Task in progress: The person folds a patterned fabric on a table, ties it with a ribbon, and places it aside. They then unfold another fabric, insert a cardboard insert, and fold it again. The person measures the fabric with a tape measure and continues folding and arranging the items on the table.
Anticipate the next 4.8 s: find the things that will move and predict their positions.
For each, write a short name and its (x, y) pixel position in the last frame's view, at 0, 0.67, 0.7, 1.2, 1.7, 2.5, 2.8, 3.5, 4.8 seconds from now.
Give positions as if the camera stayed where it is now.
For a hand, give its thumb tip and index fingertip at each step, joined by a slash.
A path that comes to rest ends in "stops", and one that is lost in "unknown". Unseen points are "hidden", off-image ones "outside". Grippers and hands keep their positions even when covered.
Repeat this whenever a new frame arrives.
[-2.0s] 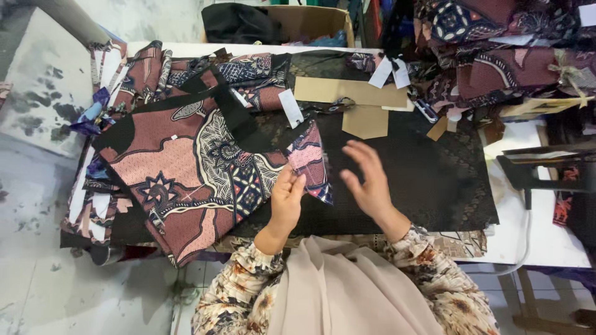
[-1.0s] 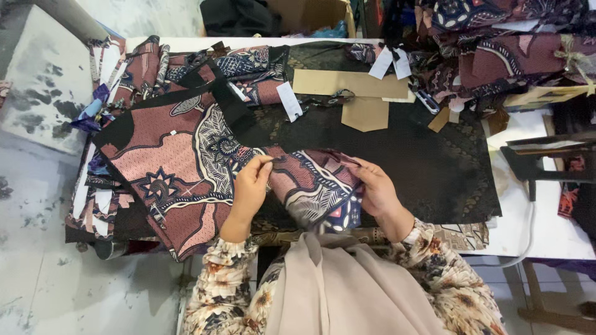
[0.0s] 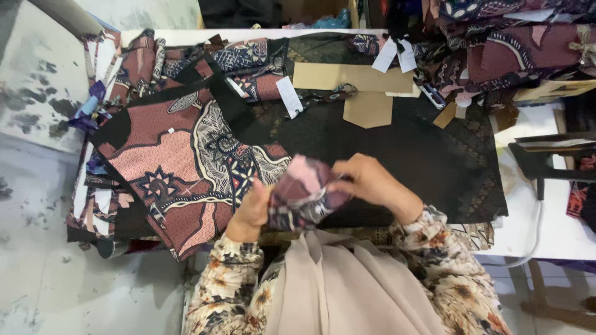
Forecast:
stack of batik fabric pocket pieces: (304, 193) (248, 140) (248, 136) (322, 84) (324, 87) (320, 96) (321, 97) (319, 91) (319, 91)
single batik fabric pocket piece: hidden hidden hidden hidden hidden hidden hidden (329, 98) (331, 204)
brown cardboard pocket template: (368, 110) (368, 110) (368, 110) (384, 108) (376, 111) (410, 129) (410, 130) (409, 124) (409, 124)
left hand: (265, 184)/(303, 184) (247, 154)/(252, 150) (251, 146)/(258, 144) (320, 96)/(317, 90) (334, 128)/(332, 110) (329, 132)/(332, 125) (327, 142)/(334, 125) (333, 113)/(333, 113) (307, 199)/(303, 198)
right hand: (330, 189)/(339, 180) (320, 112)/(320, 101) (321, 111)/(321, 101) (362, 81)/(363, 80) (344, 96)/(352, 80) (395, 165)/(412, 139) (397, 163)/(412, 141) (398, 163)/(413, 140) (355, 184)/(353, 180)

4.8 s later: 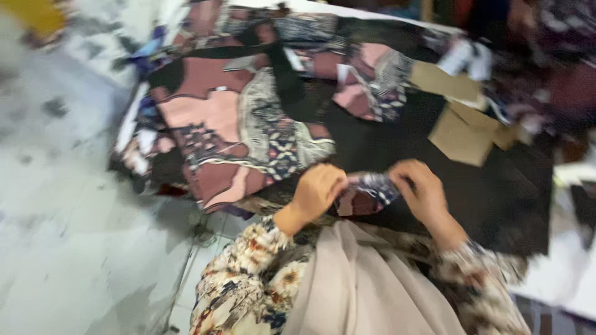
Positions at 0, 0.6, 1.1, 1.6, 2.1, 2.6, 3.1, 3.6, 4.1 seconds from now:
single batik fabric pocket piece: (366, 193) (245, 169) (249, 164) (252, 162) (251, 163) (250, 163) (251, 162) (235, 136) (257, 164)
left hand: (343, 182)/(339, 180) (231, 151)/(226, 149) (230, 149)/(227, 147) (230, 147)/(225, 147) (229, 152)/(227, 147) (225, 148)/(222, 143) (227, 150)/(223, 146) (206, 151)/(202, 149) (223, 169)/(221, 163)
right hand: (394, 179)/(393, 175) (259, 134)/(259, 129) (265, 130)/(266, 127) (267, 126)/(266, 122) (269, 129)/(266, 126) (268, 129)/(268, 125) (269, 130)/(267, 124) (271, 122)/(264, 115) (290, 145)/(286, 140)

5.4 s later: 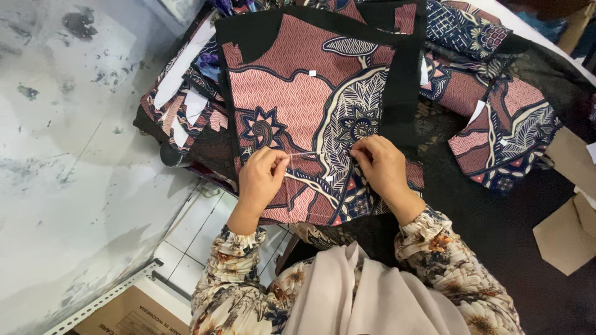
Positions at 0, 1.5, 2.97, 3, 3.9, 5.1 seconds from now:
left hand: (288, 159)/(285, 159) (291, 156)/(281, 162) (291, 155)/(283, 155) (291, 155)/(283, 155) (328, 189)/(322, 152) (296, 186)/(286, 157)
right hand: (352, 152)/(356, 148) (353, 150)/(358, 149) (351, 150)/(359, 150) (350, 150)/(359, 150) (372, 140)/(371, 132) (316, 196)/(317, 158)

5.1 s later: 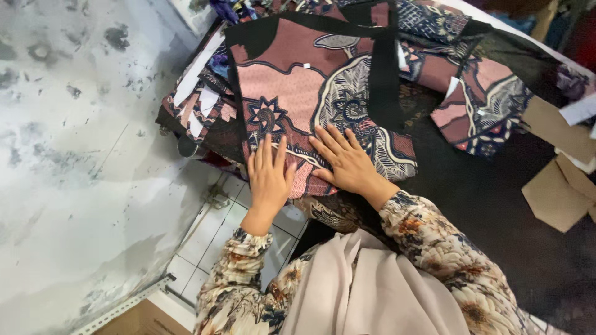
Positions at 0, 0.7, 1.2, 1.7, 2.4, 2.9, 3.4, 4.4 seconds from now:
single batik fabric pocket piece: (305, 166) (310, 158) (338, 155) (454, 258) (462, 233) (473, 214) (474, 222) (461, 222)
brown cardboard pocket template: (558, 193) (558, 193) (558, 193) (558, 193) (555, 199) (488, 260) (463, 233) (443, 238)
left hand: (295, 165)/(283, 138) (304, 164)/(292, 137) (337, 165)/(325, 168) (434, 223)/(438, 214) (443, 229)/(453, 223) (479, 189)/(479, 185) (471, 206)/(472, 201) (446, 223)/(457, 216)
right hand: (313, 173)/(312, 137) (337, 134)/(339, 121) (337, 212)/(340, 204) (495, 251)/(499, 244) (528, 226)/(545, 213) (494, 293)/(499, 276) (456, 266)/(459, 239) (449, 257)/(471, 234)

